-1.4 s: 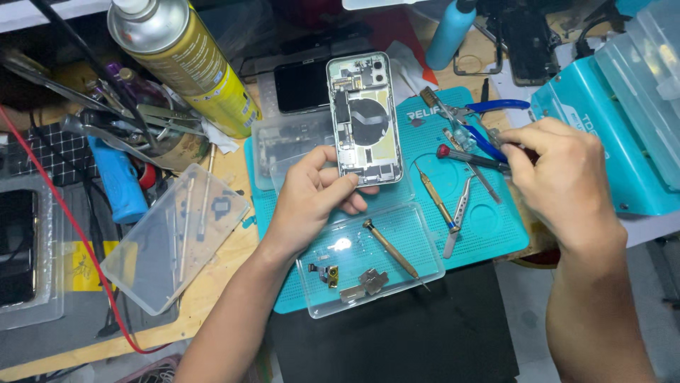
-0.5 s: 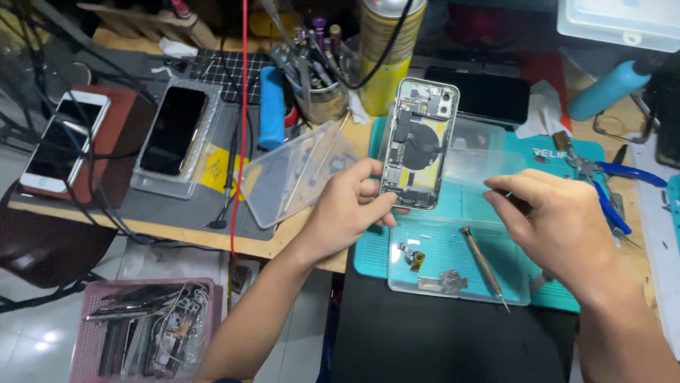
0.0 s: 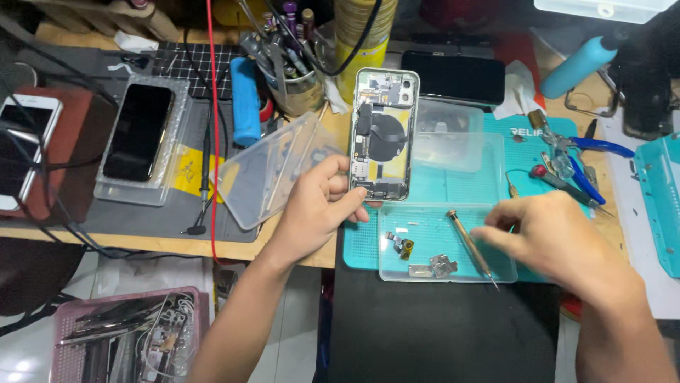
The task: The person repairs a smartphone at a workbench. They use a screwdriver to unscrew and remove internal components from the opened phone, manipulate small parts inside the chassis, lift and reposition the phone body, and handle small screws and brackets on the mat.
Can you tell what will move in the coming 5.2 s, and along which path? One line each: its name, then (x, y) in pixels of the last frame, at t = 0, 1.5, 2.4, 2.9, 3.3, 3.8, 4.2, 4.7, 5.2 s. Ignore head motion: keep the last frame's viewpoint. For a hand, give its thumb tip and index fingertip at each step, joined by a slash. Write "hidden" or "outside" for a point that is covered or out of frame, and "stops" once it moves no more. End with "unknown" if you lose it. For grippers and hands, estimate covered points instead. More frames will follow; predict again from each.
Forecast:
opened smartphone chassis: (384, 135) (436, 117) (443, 123) (438, 127) (438, 131) (432, 147) (435, 146) stops
brass precision screwdriver with black cap: (472, 248) (533, 201) (504, 207) (517, 225) (504, 233) (572, 201) (568, 189) (557, 189) (525, 202)
left hand: (362, 191)/(365, 178) (414, 170)/(416, 133) (426, 175)/(442, 162) (427, 183)/(438, 165) (427, 184)/(438, 167) (421, 204)/(420, 180) (419, 204)/(411, 184) (490, 236)/(484, 220) (456, 259)/(441, 255)
right hand: (475, 234)/(493, 228) (503, 229)/(560, 176) (480, 231)/(518, 191) (496, 249)/(541, 207) (484, 255)/(521, 216) (550, 221)/(609, 180) (557, 208)/(590, 174) (540, 209)/(584, 171) (495, 224)/(543, 179)

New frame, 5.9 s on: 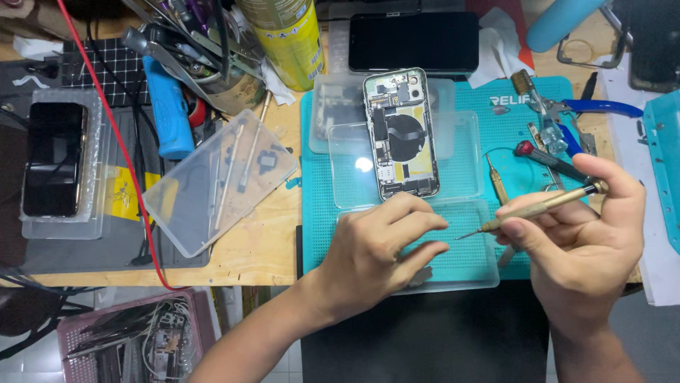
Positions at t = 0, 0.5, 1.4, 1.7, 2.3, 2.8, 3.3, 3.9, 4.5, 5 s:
brass precision screwdriver with black cap: (534, 210) (537, 216) (509, 208) (507, 209) (543, 235) (544, 232) (551, 236) (481, 213) (466, 215) (520, 221)
left hand: (442, 251)/(437, 227) (467, 265)/(462, 253) (434, 253)/(427, 250) (429, 246)/(425, 233) (447, 266)/(444, 243) (459, 271)/(453, 256) (454, 268)/(448, 259) (407, 234)/(395, 234) (406, 233)/(403, 226) (438, 255)/(437, 229)
right hand: (510, 220)/(576, 169) (524, 219)/(571, 171) (487, 221)/(539, 174) (485, 220)/(537, 176) (514, 246)/(597, 193) (520, 245)/(597, 183) (526, 244)/(609, 184) (464, 226)/(503, 180) (451, 227)/(485, 178) (502, 231)/(576, 170)

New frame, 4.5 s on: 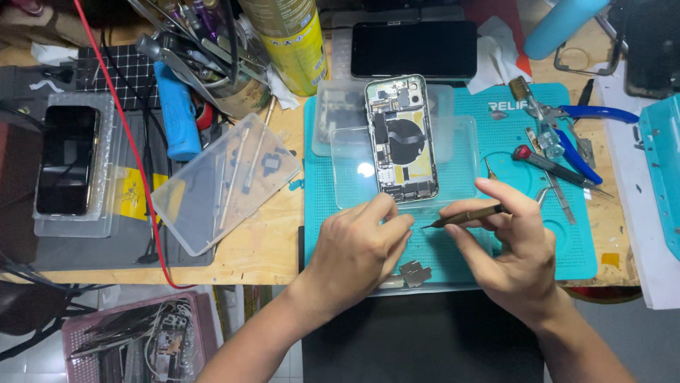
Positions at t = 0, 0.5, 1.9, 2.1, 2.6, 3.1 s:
brass precision screwdriver with black cap: (465, 217) (519, 223) (592, 233) (592, 239) (603, 256) (604, 266)
left hand: (407, 234)/(404, 227) (438, 255)/(436, 229) (469, 261)/(469, 246) (470, 266)/(471, 251) (475, 266)/(473, 254) (473, 263)/(465, 248)
right hand: (451, 229)/(484, 181) (501, 233)/(573, 173) (560, 236)/outside (562, 245)/outside (568, 253)/outside (547, 253)/outside

